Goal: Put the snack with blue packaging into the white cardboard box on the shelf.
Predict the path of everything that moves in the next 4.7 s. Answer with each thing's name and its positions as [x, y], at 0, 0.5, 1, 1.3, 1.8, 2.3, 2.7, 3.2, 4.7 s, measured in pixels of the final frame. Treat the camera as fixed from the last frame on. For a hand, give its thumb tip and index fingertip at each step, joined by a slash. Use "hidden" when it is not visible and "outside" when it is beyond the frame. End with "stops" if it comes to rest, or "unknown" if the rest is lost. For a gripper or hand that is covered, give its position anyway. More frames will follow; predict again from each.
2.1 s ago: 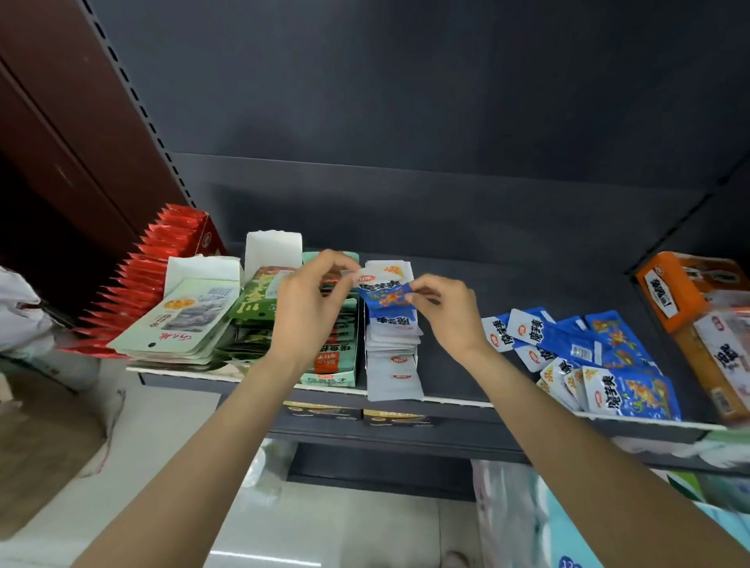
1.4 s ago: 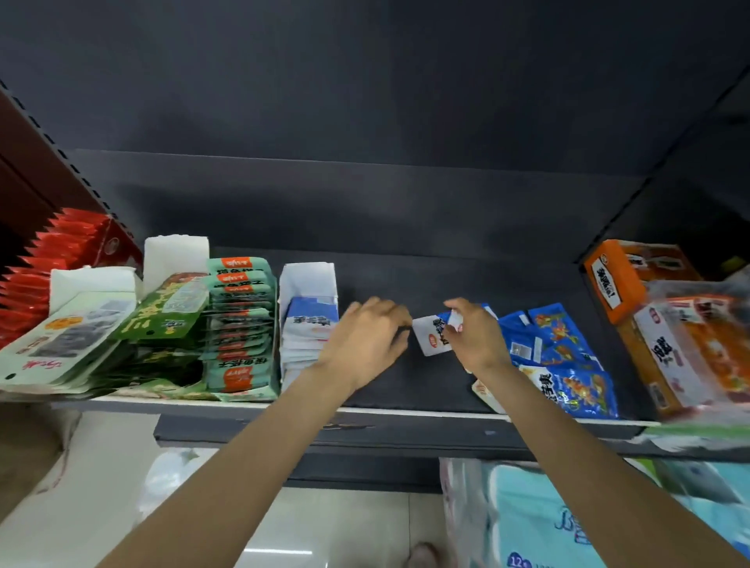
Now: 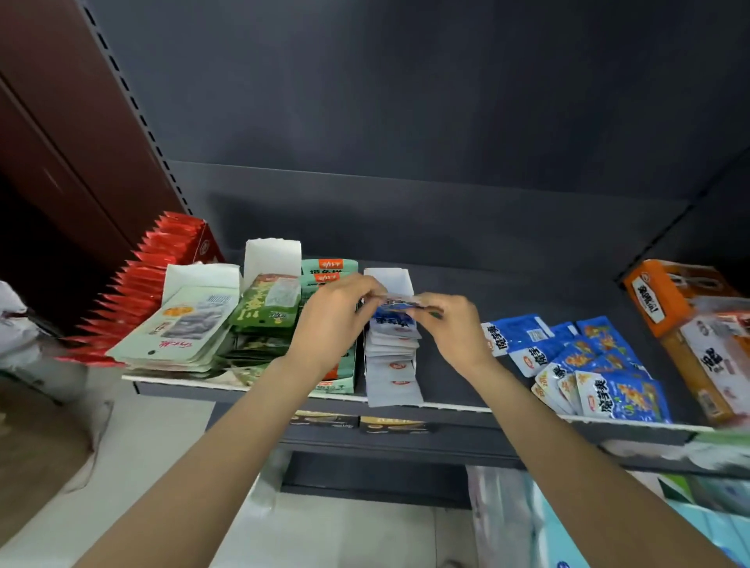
blue and white snack packet: [516, 334] [516, 334] [507, 334] [503, 309] [413, 271] [397, 313] [377, 313] [377, 313] hidden
blue and white snack packet: [543, 349] [543, 349] [543, 349] [543, 349] [543, 349] [543, 349] [543, 349] [543, 346] [393, 314]
left hand: [377, 298]/[384, 290] [474, 324]/[476, 318] [492, 330]/[493, 335] [508, 294]/[516, 299] [391, 270]/[385, 275] [381, 316]/[384, 299] [491, 325]/[468, 305] [531, 357]/[494, 336] [390, 337]/[380, 308]
right hand: [410, 309]/[403, 298] [473, 320]/[470, 306] [528, 353]/[526, 320] [531, 315]/[526, 307] [428, 276]/[423, 269] [418, 325]/[402, 303] [502, 325]/[480, 305] [552, 373]/[562, 340] [436, 326]/[404, 304]

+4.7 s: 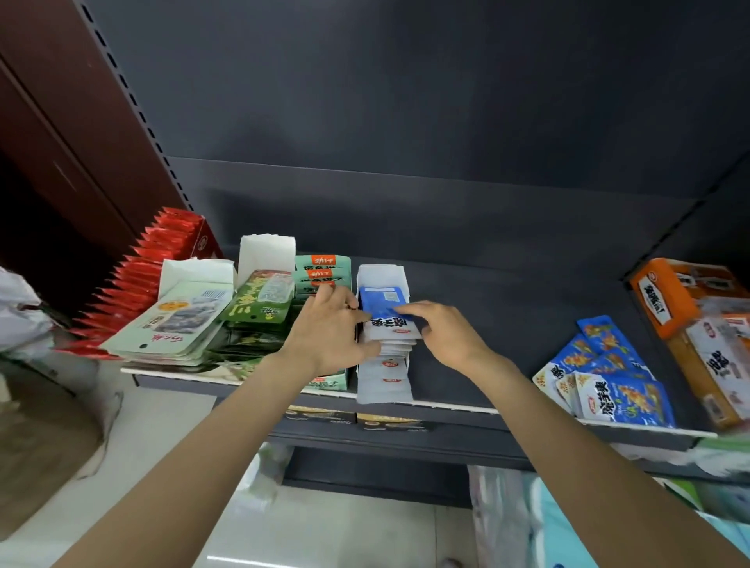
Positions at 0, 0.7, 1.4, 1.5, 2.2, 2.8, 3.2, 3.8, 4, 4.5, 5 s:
blue and white snack packet: [623, 399] [623, 399] [563, 356] [561, 336] [377, 310] [386, 315] [386, 315] [386, 315] [386, 315] [386, 315] hidden
blue and white snack packet: hidden hidden hidden hidden [596, 375] [596, 375] [604, 365] [581, 332] [524, 305] [382, 301] [386, 310]
left hand: [381, 334]/[372, 305] [552, 400]/[559, 371] [542, 367]/[539, 338] [548, 352]/[540, 328] [364, 320]/[371, 302] [420, 334]/[397, 318] [535, 371]/[540, 341] [541, 330]/[513, 295] [501, 301]/[487, 287] [364, 305]/[369, 297] [427, 321]/[426, 308]
right hand: [428, 324]/[397, 302] [566, 392]/[580, 355] [576, 337]/[584, 333] [567, 310]/[586, 310] [405, 320]/[384, 306] [463, 329]/[446, 300] [572, 373]/[574, 337] [564, 321]/[579, 324] [520, 293]/[526, 295] [406, 308]/[391, 295] [476, 326]/[456, 314]

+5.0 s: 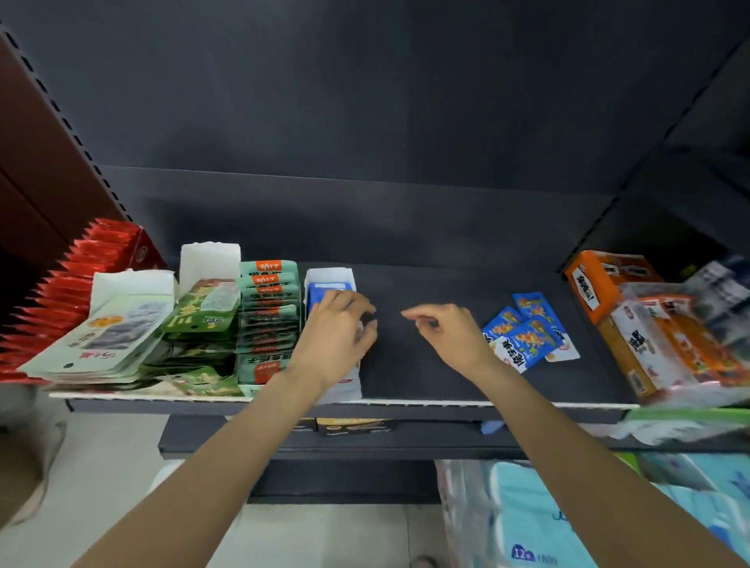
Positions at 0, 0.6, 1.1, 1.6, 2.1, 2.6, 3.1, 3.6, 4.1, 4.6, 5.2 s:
blue and white snack packet: [525, 344] [516, 345] [496, 303] [335, 281] [334, 319] [346, 316] [346, 316] [346, 316] hidden hidden hidden
blue and white snack packet: hidden hidden [499, 342] [499, 342] [499, 342] [502, 330] [497, 327] [385, 262] [331, 316] stops
left hand: [372, 320]/[372, 307] [478, 363]/[479, 334] [471, 310]/[448, 279] [310, 279]/[320, 276] [318, 314]/[326, 301] [458, 339]/[447, 333] [470, 321]/[472, 320] [369, 276]/[364, 261] [290, 323]/[324, 300] [422, 329]/[438, 319] [476, 342]/[464, 338]
right hand: [421, 321]/[402, 311] [517, 355]/[498, 323] [484, 294]/[500, 293] [355, 289]/[340, 276] [379, 315]/[356, 297] [479, 345]/[473, 314] [500, 332]/[492, 307] [395, 270]/[400, 270] [374, 320]/[346, 303] [472, 334]/[463, 312] [506, 348]/[498, 307]

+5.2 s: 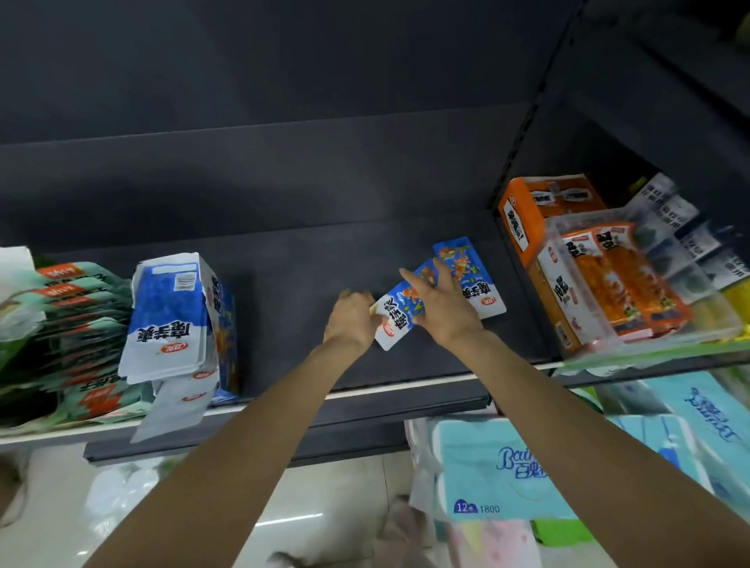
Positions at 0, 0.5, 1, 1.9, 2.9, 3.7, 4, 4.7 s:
blue and white snack packet: [404, 306] [204, 269] [129, 311] [163, 315] [163, 315] hidden hidden hidden
blue and white snack packet: [471, 276] [471, 276] [471, 276] [461, 266] [262, 267] [155, 316] [160, 312] hidden
left hand: [381, 314]/[370, 310] [190, 264]/[200, 264] [81, 358]/[113, 328] [422, 296]/[428, 255] [242, 243]/[264, 265] [141, 381]/[134, 311] [146, 385]/[137, 316] [115, 298]/[144, 275]
right hand: [418, 315]/[406, 267] [242, 275]/[256, 279] [198, 305]/[164, 288] [443, 295]/[455, 263] [276, 285]/[259, 261] [169, 399]/[142, 320] [181, 367]/[150, 304] [170, 306]/[151, 281]

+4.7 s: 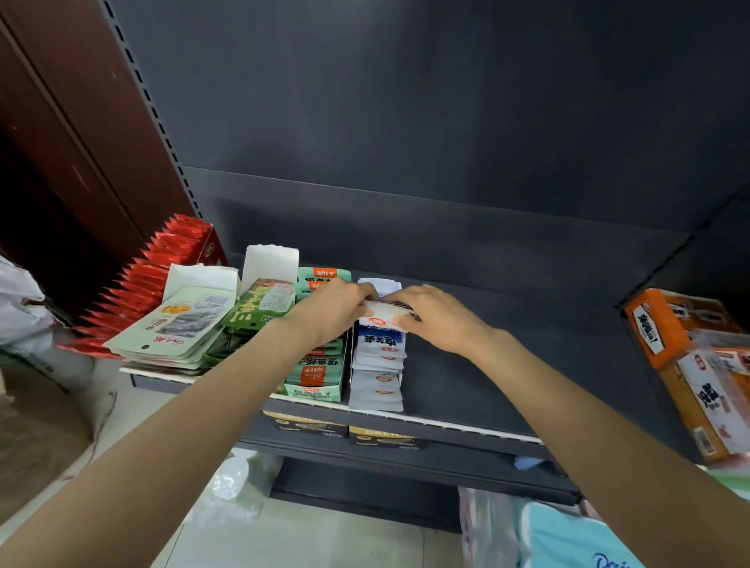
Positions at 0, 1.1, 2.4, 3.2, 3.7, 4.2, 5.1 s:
left hand: [365, 300]/[379, 289] [353, 338]/[372, 331] [360, 326]/[363, 319] [363, 329]/[367, 305] [352, 388]/[371, 368] [354, 346]/[372, 325] [369, 376]/[371, 297]
right hand: [398, 316]/[383, 295] [393, 310]/[386, 302] [384, 308]/[376, 273] [382, 341]/[381, 325] [386, 333]/[383, 322] [395, 311]/[394, 314] [374, 368]/[396, 298]

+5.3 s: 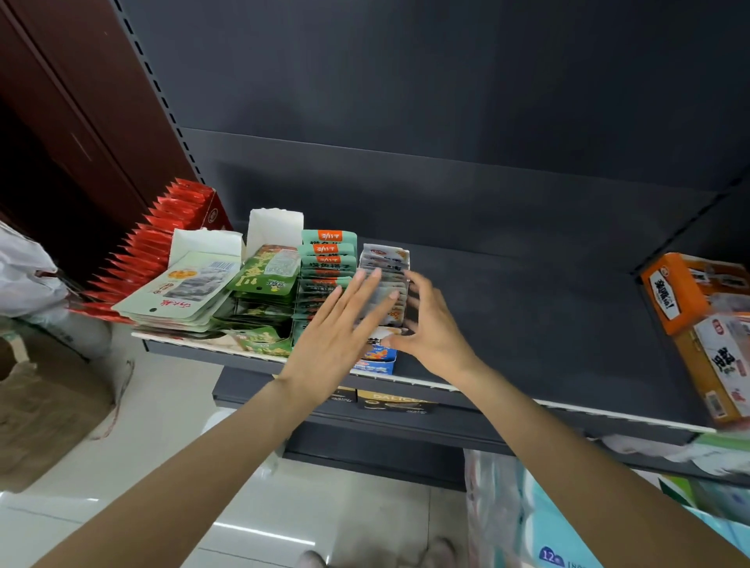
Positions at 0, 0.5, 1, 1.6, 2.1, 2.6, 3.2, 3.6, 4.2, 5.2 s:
left hand: [358, 342]/[387, 288] [358, 331]/[365, 261] [370, 321]/[380, 255] [380, 340]/[367, 265] [374, 338]/[361, 266] [375, 324]/[361, 260] [378, 316]/[364, 251] [376, 320]/[360, 255] [376, 324]/[360, 258] [375, 322]/[373, 252]
right hand: [382, 337]/[401, 272] [383, 322]/[402, 264] [380, 318]/[390, 264] [395, 290]/[387, 283] [399, 305]/[381, 291] [389, 289]/[387, 293] [403, 281]/[412, 265] [402, 278]/[395, 266] [403, 277]/[400, 292] [413, 256]/[396, 249]

